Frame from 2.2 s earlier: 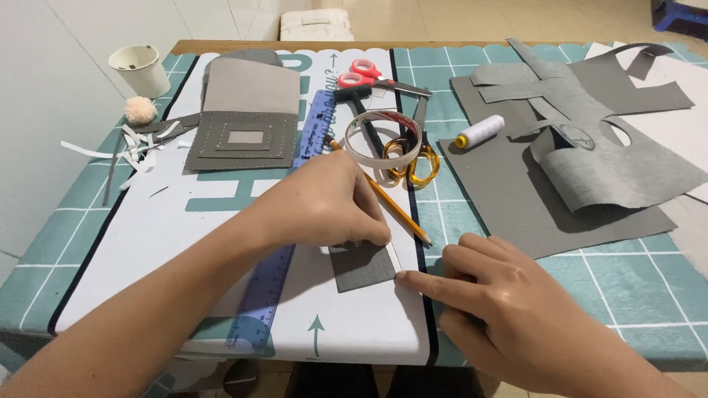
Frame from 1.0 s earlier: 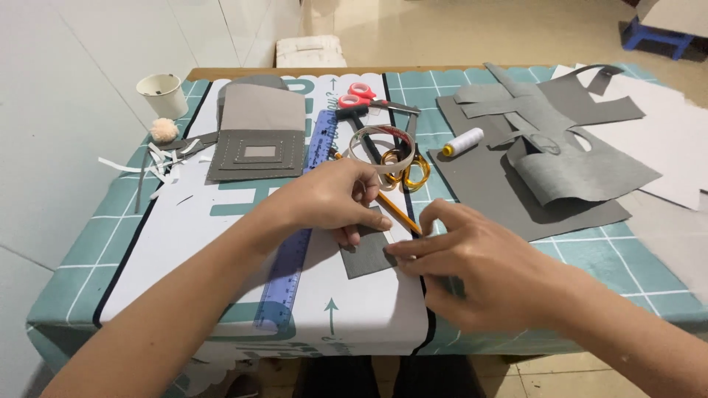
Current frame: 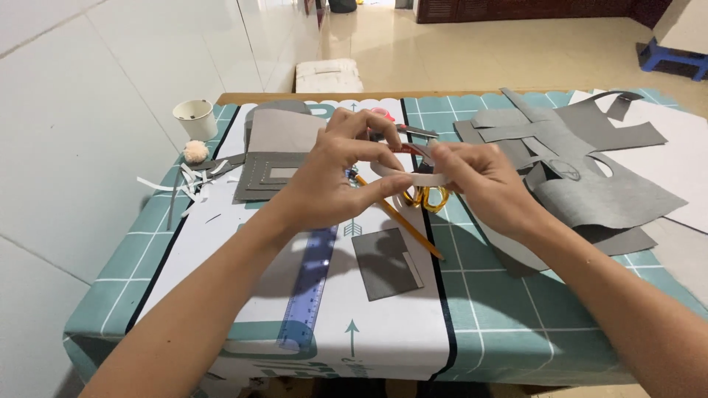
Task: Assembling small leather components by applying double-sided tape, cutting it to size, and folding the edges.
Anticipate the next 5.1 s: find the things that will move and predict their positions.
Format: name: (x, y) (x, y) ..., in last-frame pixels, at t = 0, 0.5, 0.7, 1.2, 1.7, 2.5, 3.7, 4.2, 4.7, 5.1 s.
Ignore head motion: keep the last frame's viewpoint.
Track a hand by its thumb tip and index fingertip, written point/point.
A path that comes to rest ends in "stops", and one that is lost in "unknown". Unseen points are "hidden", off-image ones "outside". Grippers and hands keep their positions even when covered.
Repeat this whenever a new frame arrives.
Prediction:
double-sided tape roll: (407, 166) (412, 181) (416, 182) (419, 182) (434, 184) (398, 170) (408, 178) (408, 195) (411, 227) (424, 228)
left hand: (412, 185)/(406, 180) (411, 197)/(416, 195) (405, 196)/(419, 192) (423, 201)/(418, 190) (424, 203)/(444, 163) (396, 257)/(401, 221) (380, 189)/(381, 184) (368, 235)/(360, 245) (348, 260)/(335, 269) (349, 263)/(337, 272)
right hand: (433, 146)/(438, 196) (433, 146)/(427, 190) (426, 159)/(435, 191) (431, 153)/(442, 191) (451, 132)/(450, 172) (411, 211)/(405, 202) (429, 193)/(414, 191) (416, 224)/(426, 224) (419, 260)/(430, 265) (427, 262)/(437, 273)

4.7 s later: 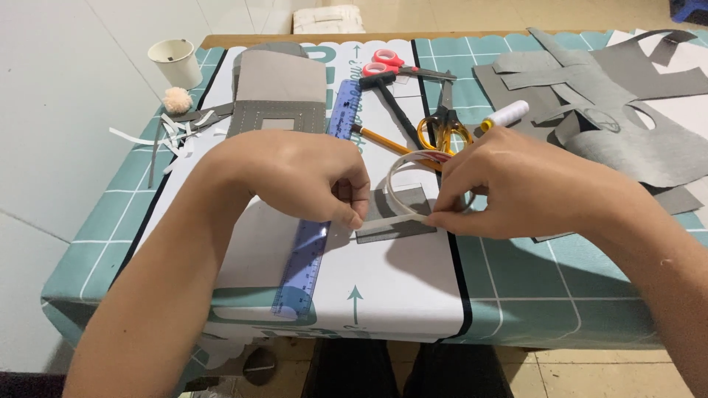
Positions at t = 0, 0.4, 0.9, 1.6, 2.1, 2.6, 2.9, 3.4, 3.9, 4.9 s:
double-sided tape roll: (426, 185) (441, 185) (444, 185) (441, 102) (430, 118) (397, 87) (396, 83) (372, 75) (348, 80) (363, 96)
gold-handled scissors: (444, 119) (444, 119) (444, 119) (444, 119) (444, 119) (443, 116) (454, 127) (479, 115) (493, 68) (470, 102)
left hand: (354, 222)/(338, 231) (354, 225)/(341, 234) (355, 224)/(344, 235) (432, 94)/(431, 60) (457, 129)/(451, 82) (417, 108)/(407, 54) (414, 108)/(408, 49) (394, 105)/(381, 49) (367, 97)/(348, 36) (382, 114)/(373, 58)
right hand: (434, 222)/(445, 228) (442, 224)/(453, 236) (444, 228)/(452, 228) (456, 101)/(448, 111) (449, 111)/(433, 110) (434, 126)/(429, 117) (453, 145)/(459, 96) (521, 128)/(486, 83) (517, 108)/(500, 54) (502, 123)/(474, 88)

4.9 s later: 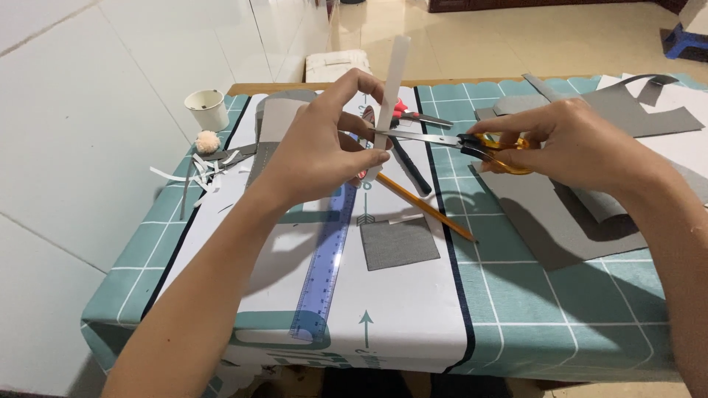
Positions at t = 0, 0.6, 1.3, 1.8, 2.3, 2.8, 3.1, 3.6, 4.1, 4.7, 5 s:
double-sided tape roll: (373, 142) (376, 135) (399, 144) (413, 161) (406, 162) stops
gold-handled scissors: (467, 144) (486, 110) (472, 103) (460, 108) (439, 116) (457, 103) (438, 144) (429, 166) (425, 160) stops
white tape strip: hidden (352, 56) (418, 95) (430, 107) (420, 120) (401, 93) (362, 69) (368, 80) (371, 81) (369, 77) (366, 78)
left hand: (389, 157)/(381, 112) (392, 138)/(364, 87) (421, 165)/(417, 115) (411, 168)/(435, 125) (418, 129)/(419, 137) (405, 115)/(407, 109) (361, 79)/(362, 79) (374, 91)/(373, 87) (376, 95)/(375, 84) (376, 89)/(375, 82) (374, 89)/(374, 83)
right hand: (496, 161)/(470, 132) (501, 130)/(497, 108) (463, 127)/(463, 104) (447, 141)/(447, 105) (444, 145)/(437, 115) (457, 127)/(446, 99) (441, 150)/(421, 161) (426, 182)/(407, 151) (420, 184)/(408, 152) (417, 185)/(407, 154) (414, 187)/(410, 149)

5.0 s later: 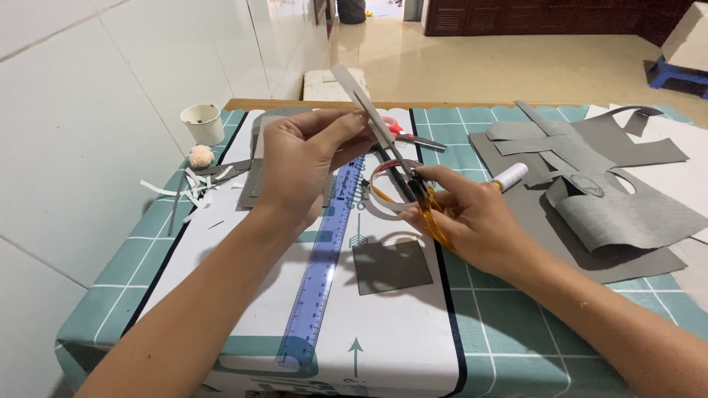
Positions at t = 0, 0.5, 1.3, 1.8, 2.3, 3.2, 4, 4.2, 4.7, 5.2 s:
gold-handled scissors: (415, 186) (416, 185) (414, 188) (445, 171) (434, 189) (420, 187) (417, 185) stops
white tape strip: (362, 105) (364, 108) (359, 107) (349, 98) (345, 98) (390, 133) (388, 137) (388, 141) (388, 144) (389, 149)
left hand: (369, 117)/(369, 110) (366, 117)/(367, 115) (341, 90)/(341, 88) (332, 90)/(329, 82) (323, 86)/(326, 78) (376, 123)/(380, 120) (380, 130)/(383, 118) (378, 130)/(383, 120) (373, 132)/(383, 123) (376, 125)/(375, 125)
right hand: (407, 214)/(403, 175) (417, 208)/(409, 173) (404, 210)/(404, 192) (457, 200)/(412, 191) (437, 210)/(403, 212) (410, 209)/(394, 175) (406, 212)/(395, 177) (407, 214)/(401, 170) (409, 212)/(409, 173) (426, 208)/(424, 166)

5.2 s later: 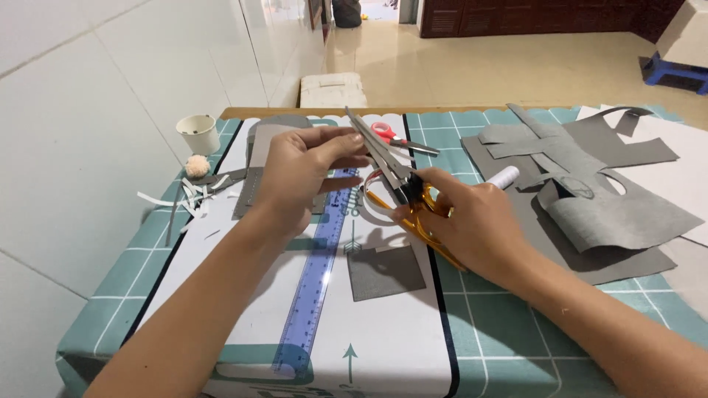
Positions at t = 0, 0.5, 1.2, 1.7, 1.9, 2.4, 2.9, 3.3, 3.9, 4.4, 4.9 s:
gold-handled scissors: (407, 188) (421, 175) (418, 182) (450, 195) stops
white tape strip: (378, 157) (373, 124) (356, 150) (404, 193) (381, 232) (382, 263) (386, 286) stops
white tape strip: hidden hidden hidden (363, 146) (347, 175) (351, 198) (361, 209) (367, 197) (370, 195) (377, 197) (385, 201)
left hand: (364, 135)/(364, 134) (350, 125)/(285, 30) (341, 153)/(357, 101) (366, 206)/(366, 146) (348, 244)/(346, 169) (354, 266)/(352, 194) (358, 291)/(370, 214) (358, 288)/(370, 202) (356, 291)/(374, 196) (353, 292)/(383, 198) (351, 293)/(390, 202)
right hand: (417, 213)/(414, 172) (414, 203)/(437, 172) (430, 201)/(438, 166) (467, 227)/(465, 170) (436, 180)/(426, 175) (413, 254)/(416, 264) (405, 272)/(419, 290) (405, 275)/(416, 293) (407, 278)/(419, 292) (409, 282)/(425, 296) (407, 284)/(429, 296)

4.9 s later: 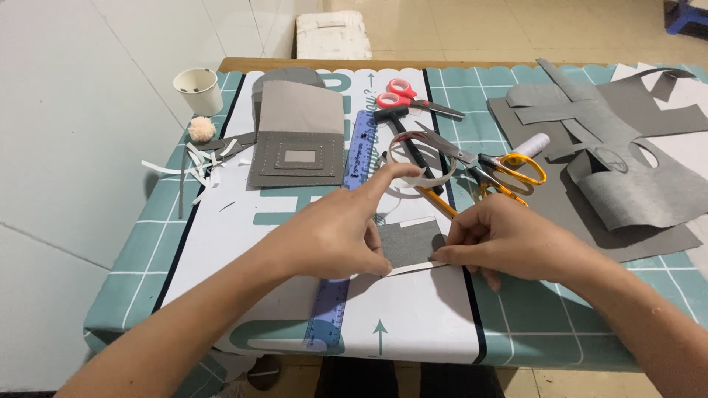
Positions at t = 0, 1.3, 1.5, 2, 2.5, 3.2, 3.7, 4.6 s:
small gray leather piece: (410, 245) (410, 245) (410, 245) (412, 246) (409, 247) (408, 248) (434, 249) (463, 128)
white tape strip: (413, 268) (412, 268) (411, 267) (412, 268) (421, 267) (408, 269) (416, 225) (433, 142)
white tape strip: (418, 177) (417, 175) (417, 177) (414, 179) (407, 178) (390, 127) (419, 145) (446, 84)
left hand: (383, 272)/(421, 176) (378, 269)/(417, 180) (374, 267)/(419, 179) (379, 268)/(417, 182) (396, 274)/(410, 185) (385, 266)/(393, 127) (406, 266)/(424, 151) (435, 183)/(444, 108)
right hand: (433, 258)/(455, 270) (441, 257)/(461, 264) (440, 256)/(457, 262) (441, 259)/(462, 269) (388, 333)/(401, 263) (417, 319)/(440, 261) (450, 280)/(461, 214) (444, 145)/(436, 137)

